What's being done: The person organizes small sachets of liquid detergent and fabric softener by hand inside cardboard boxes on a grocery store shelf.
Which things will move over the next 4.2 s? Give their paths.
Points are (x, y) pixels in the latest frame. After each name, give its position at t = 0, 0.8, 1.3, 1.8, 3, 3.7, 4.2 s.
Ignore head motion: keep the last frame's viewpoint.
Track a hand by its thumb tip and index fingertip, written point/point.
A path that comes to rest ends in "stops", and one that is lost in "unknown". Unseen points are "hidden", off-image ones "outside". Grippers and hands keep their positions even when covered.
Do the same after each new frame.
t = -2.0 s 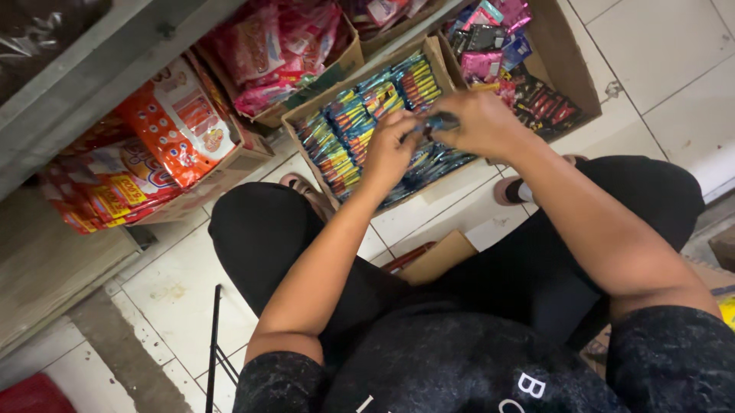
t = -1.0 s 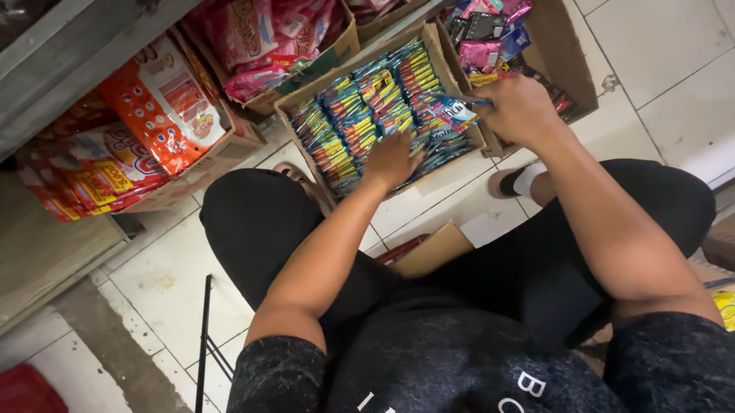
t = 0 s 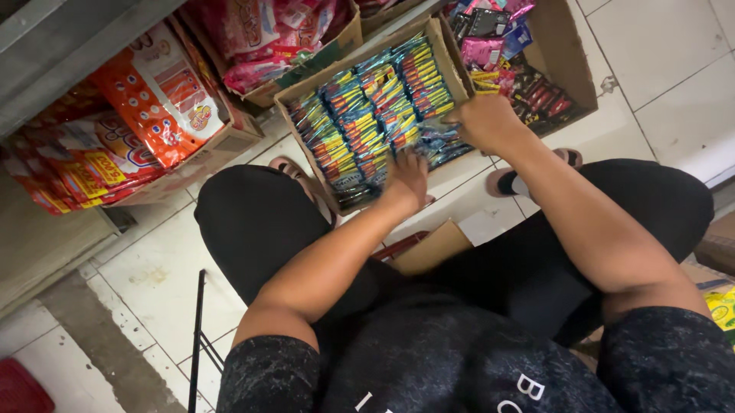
left hand: (432, 200)/(419, 154) (430, 183)/(417, 146) (428, 189)/(419, 160) (428, 188)/(420, 159) (431, 185)/(417, 142) stops
right hand: (465, 132)/(448, 124) (470, 144)/(464, 142) (465, 156)/(440, 142) (452, 117)/(444, 115) (449, 133)/(443, 134) (449, 136)/(444, 135) (448, 130)/(440, 128)

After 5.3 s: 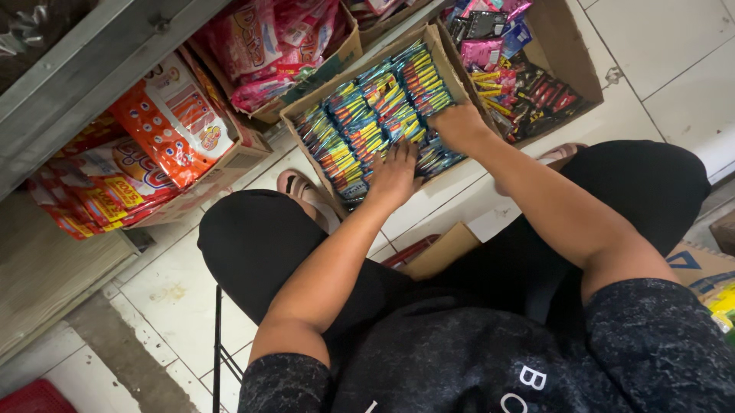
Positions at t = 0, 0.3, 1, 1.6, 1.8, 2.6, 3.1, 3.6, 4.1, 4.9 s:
blue and white Molto sachets: hidden hidden hidden hidden hidden (498, 97) (430, 94) (414, 106) (398, 87) (407, 100)
left hand: (421, 182)/(412, 143) (420, 182)/(412, 142) (416, 180)/(408, 141) (422, 177)/(411, 143) (423, 178)/(410, 143) (439, 158)/(428, 127) (440, 142)/(423, 102) (395, 125)/(399, 122) (393, 118)/(401, 113) (407, 144)/(405, 136)
right hand: (445, 130)/(438, 131) (444, 130)/(438, 130) (433, 173)/(428, 142) (480, 142)/(482, 125) (515, 150)/(510, 144) (501, 112)/(508, 105) (464, 111)/(442, 109) (445, 118)/(449, 89) (425, 114)/(423, 103) (421, 107)/(414, 98)

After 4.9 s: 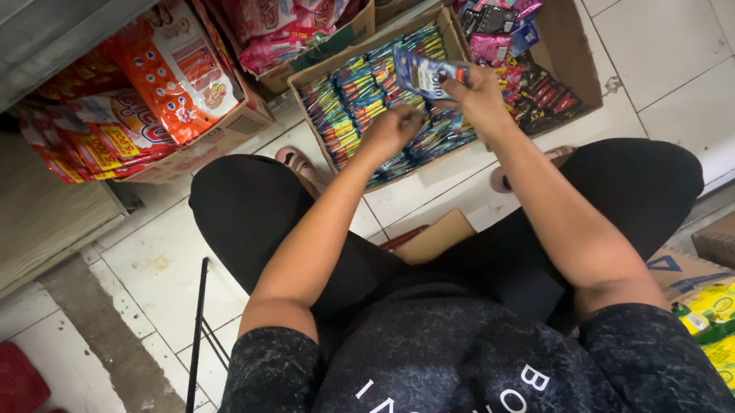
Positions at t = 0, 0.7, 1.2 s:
blue and white Molto sachets: (428, 77) (448, 116) (432, 135)
left hand: (421, 124)/(420, 117) (429, 164)/(427, 140) (425, 180)/(417, 152)
right hand: (442, 85)/(435, 76) (466, 106)/(451, 99) (449, 130)/(435, 125)

